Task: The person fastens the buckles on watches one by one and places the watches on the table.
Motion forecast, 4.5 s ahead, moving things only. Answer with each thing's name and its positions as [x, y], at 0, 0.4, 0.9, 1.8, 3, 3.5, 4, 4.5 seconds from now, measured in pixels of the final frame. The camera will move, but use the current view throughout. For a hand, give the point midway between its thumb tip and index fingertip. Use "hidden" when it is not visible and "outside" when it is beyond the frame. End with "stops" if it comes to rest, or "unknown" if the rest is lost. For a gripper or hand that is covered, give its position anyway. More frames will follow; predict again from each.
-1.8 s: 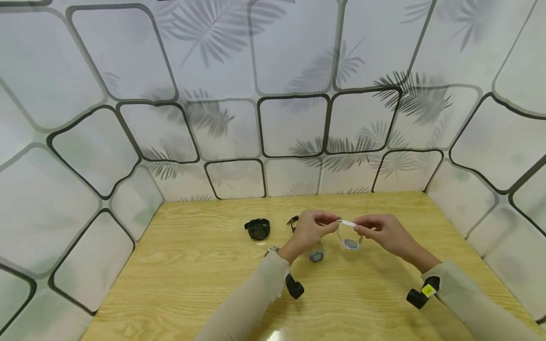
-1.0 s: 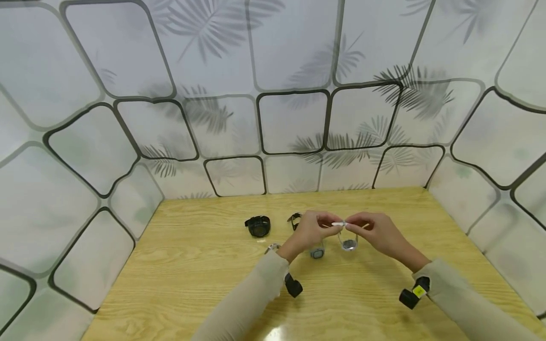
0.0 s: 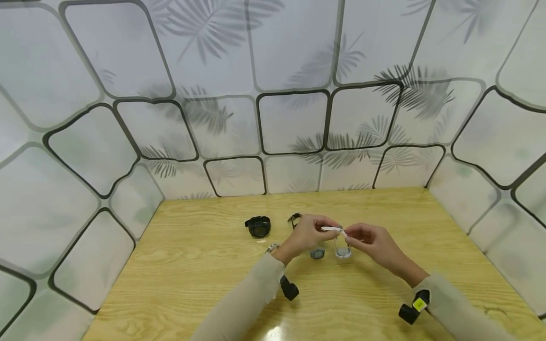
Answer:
white wristwatch: [342, 248] [342, 249] [341, 247] [337, 244] [332, 240] stops
right hand: [344, 235] [342, 237] [342, 233] [343, 231] [337, 215] [339, 214] [342, 215] [345, 216]

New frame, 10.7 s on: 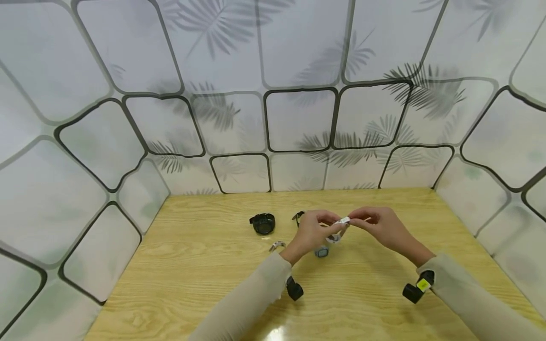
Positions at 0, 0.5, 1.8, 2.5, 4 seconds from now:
left hand: [344, 225] [345, 227] [340, 217] [339, 215] [342, 227]

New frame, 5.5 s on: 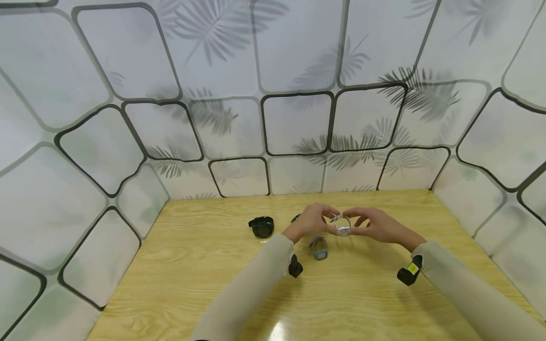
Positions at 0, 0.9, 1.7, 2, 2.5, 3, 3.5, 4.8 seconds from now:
white wristwatch: [343, 228] [346, 237] stops
left hand: [342, 224] [344, 233] [343, 235] [342, 236] [342, 235] [343, 236] [344, 232] [318, 225]
right hand: [344, 222] [347, 231] [346, 234] stops

